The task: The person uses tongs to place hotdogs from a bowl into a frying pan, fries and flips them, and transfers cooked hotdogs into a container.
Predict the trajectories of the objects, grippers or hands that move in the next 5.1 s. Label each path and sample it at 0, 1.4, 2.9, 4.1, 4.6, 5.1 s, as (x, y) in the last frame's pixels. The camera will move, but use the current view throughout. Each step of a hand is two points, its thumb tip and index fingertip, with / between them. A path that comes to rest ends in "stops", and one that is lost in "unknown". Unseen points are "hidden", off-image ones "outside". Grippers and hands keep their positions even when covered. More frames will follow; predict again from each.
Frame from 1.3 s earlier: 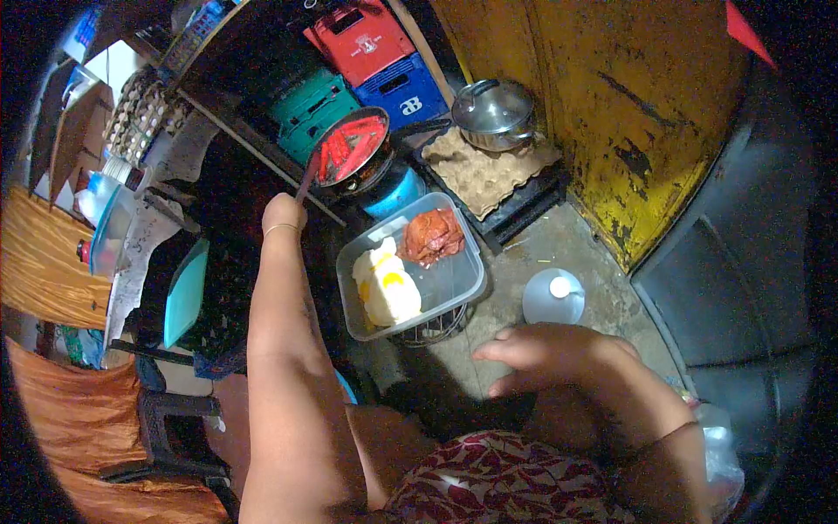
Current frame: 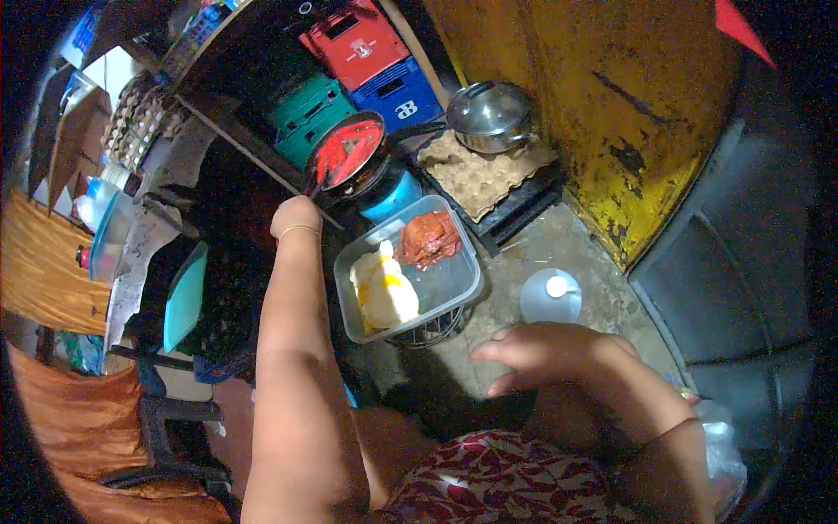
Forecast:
metal tongs with red handle: (317, 187) (309, 186) (338, 150) (322, 191) (345, 141) (338, 148)
left hand: (306, 208)/(304, 212) (298, 213)/(298, 214) (331, 154)/(328, 159) (308, 220)/(302, 218) (330, 158)/(329, 160) (324, 155)/(323, 159)
right hand: (496, 397)/(483, 357) (494, 396)/(478, 357) (499, 384)/(481, 349) (501, 391)/(478, 354) (502, 387)/(486, 352) (499, 380)/(486, 353)

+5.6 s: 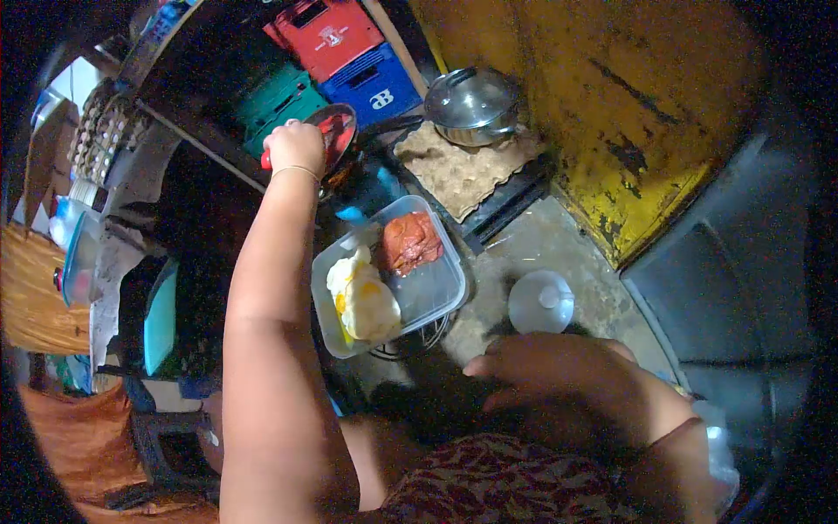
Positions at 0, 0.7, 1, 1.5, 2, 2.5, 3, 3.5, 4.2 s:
metal tongs with red handle: (314, 134) (308, 172) (303, 182) (297, 177) (264, 224) (285, 282) (293, 290) (266, 217) (304, 177)
left hand: (309, 138)/(301, 139) (306, 210)/(296, 207) (302, 223)/(289, 222) (285, 210)/(284, 209) (245, 259)/(241, 253) (294, 316)/(300, 322) (304, 341)/(302, 331) (243, 245)/(242, 234) (290, 203)/(282, 210)
right hand: (491, 406)/(480, 376) (495, 417)/(473, 382) (495, 419)/(473, 380) (496, 429)/(470, 387) (484, 431)/(471, 391) (487, 415)/(481, 373) (466, 438)/(461, 397) (488, 416)/(486, 380) (487, 400)/(481, 377)

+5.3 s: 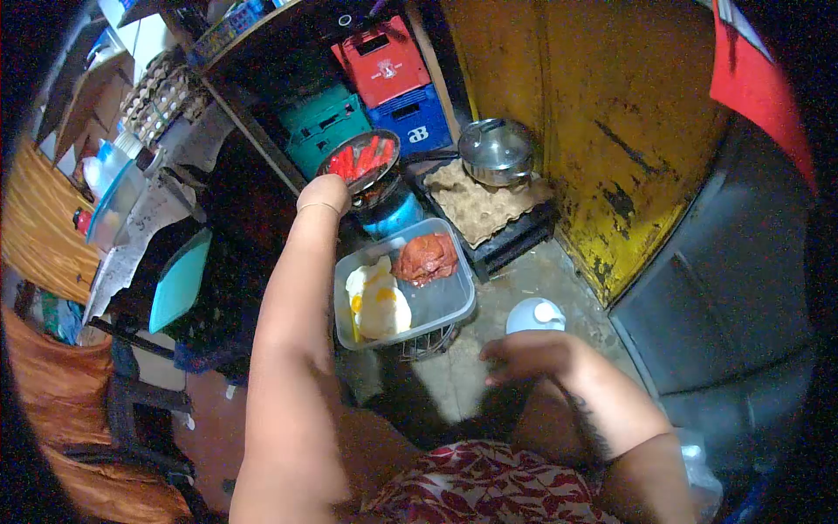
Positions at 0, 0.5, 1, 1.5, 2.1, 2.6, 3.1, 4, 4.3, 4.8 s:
metal tongs with red handle: (364, 181) (363, 185) (352, 190) (340, 260) (382, 333) (352, 289) (319, 218) (324, 193) (343, 175) (326, 185)
left hand: (335, 197)/(337, 196) (357, 193)/(358, 201) (344, 186)/(355, 194) (345, 304)/(346, 299) (358, 365)/(359, 355) (348, 338)/(340, 329) (313, 252)/(307, 250) (311, 215)/(308, 216) (334, 189)/(328, 190) (319, 205)/(314, 205)
right hand: (491, 385)/(484, 357) (495, 382)/(489, 353) (484, 377)/(480, 359) (484, 393)/(486, 362) (455, 447)/(452, 409) (457, 459)/(455, 426) (479, 448)/(455, 412) (473, 420)/(455, 390) (479, 419)/(459, 386) (485, 414)/(475, 387)

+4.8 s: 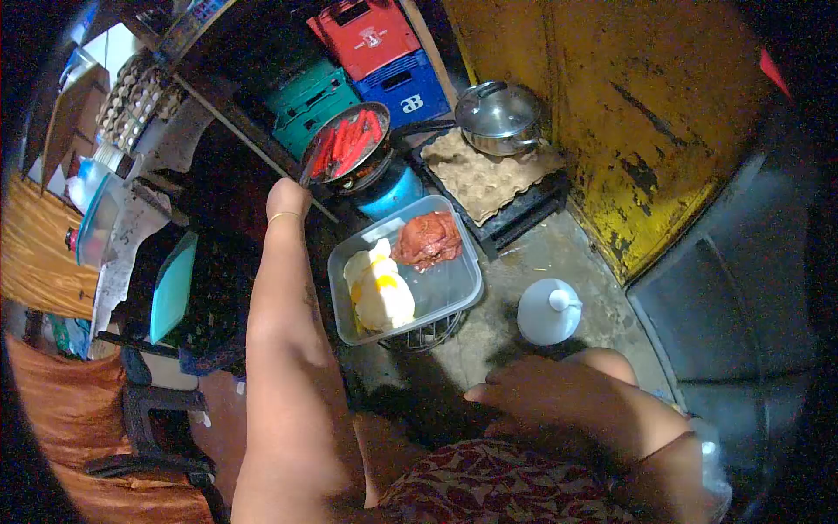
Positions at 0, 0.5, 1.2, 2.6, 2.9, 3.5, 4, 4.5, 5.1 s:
metal tongs with red handle: (309, 170) (307, 178) (315, 180) (327, 154) (311, 166) (308, 210) (397, 318) (341, 272) (310, 171)
red hotdog: hidden hidden hidden (339, 134) (328, 135) (333, 151) (448, 298) (444, 292) (444, 292)
red hotdog: hidden hidden hidden hidden hidden hidden hidden (299, 173) (314, 155)
left hand: (303, 193)/(298, 193) (295, 206)/(292, 208) (314, 206)/(308, 212) (312, 171)/(308, 174) (300, 195)/(292, 195) (295, 257)/(284, 248) (348, 349)/(351, 328) (317, 320)/(312, 299) (303, 190)/(296, 193)

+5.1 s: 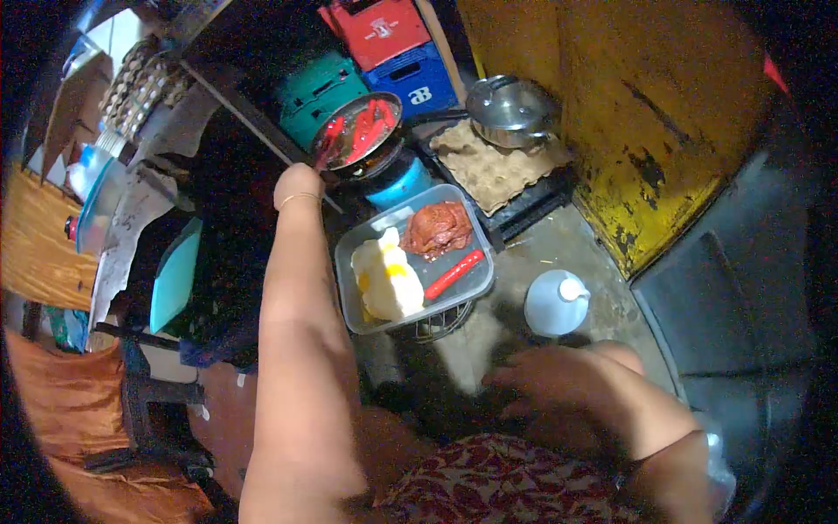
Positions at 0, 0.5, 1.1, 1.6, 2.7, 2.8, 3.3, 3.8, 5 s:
metal tongs with red handle: (322, 156) (316, 155) (330, 217) (395, 297) (309, 164) (314, 159) (325, 167) (314, 164) (290, 434)
red hotdog: (329, 139) (327, 131) (362, 169) (447, 269) stops
red hotdog: hidden hidden (324, 149) (324, 149) (327, 139) (329, 138) (347, 137) (335, 143) hidden
left hand: (314, 175)/(307, 178) (306, 189)/(297, 190) (310, 270)/(303, 252) (350, 328)/(353, 317) (298, 198)/(294, 198) (301, 189)/(299, 190) (311, 191)/(300, 193) (301, 196)/(299, 198) (303, 464)/(298, 461)
right hand: (508, 414)/(492, 384) (512, 419)/(496, 384) (513, 414)/(502, 379) (506, 412)/(497, 382) (515, 413)/(503, 379) (513, 413)/(501, 379) (516, 410)/(502, 380) (509, 415)/(500, 383) (489, 423)/(481, 391)

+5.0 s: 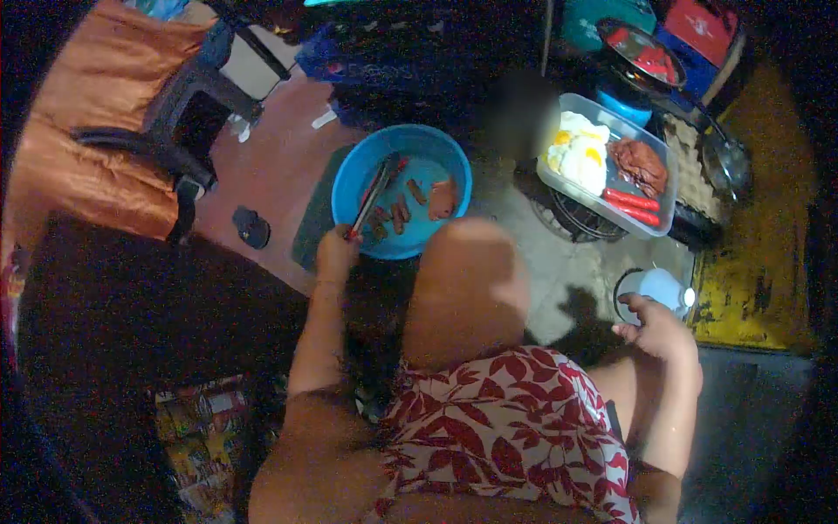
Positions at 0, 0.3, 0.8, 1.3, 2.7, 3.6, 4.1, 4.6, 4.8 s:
metal tongs with red handle: (372, 195) (364, 209) (371, 198) (391, 173) (642, 46) (620, 36) (355, 178) (358, 207) (350, 205)
red hotdog: (390, 177) (390, 177) (374, 176) (437, 120) (651, 45) hidden hidden hidden hidden
red hotdog: hidden (381, 178) (381, 178) (381, 178) (381, 178) (381, 178) (381, 178) (376, 179) (382, 155)
left hand: (357, 235)/(351, 229) (351, 229)/(349, 230) (352, 217)/(349, 219) (375, 219)/(378, 219) (625, 42)/(617, 39) (595, 65)/(586, 56) (343, 215)/(336, 208) (337, 241)/(336, 243) (338, 245)/(326, 239)
right hand: (620, 330)/(627, 300) (607, 327)/(615, 298) (611, 330)/(621, 303) (624, 336)/(631, 308) (659, 340)/(658, 306) (655, 314)/(652, 291) (629, 327)/(636, 294) (623, 326)/(632, 293) (629, 337)/(636, 304)

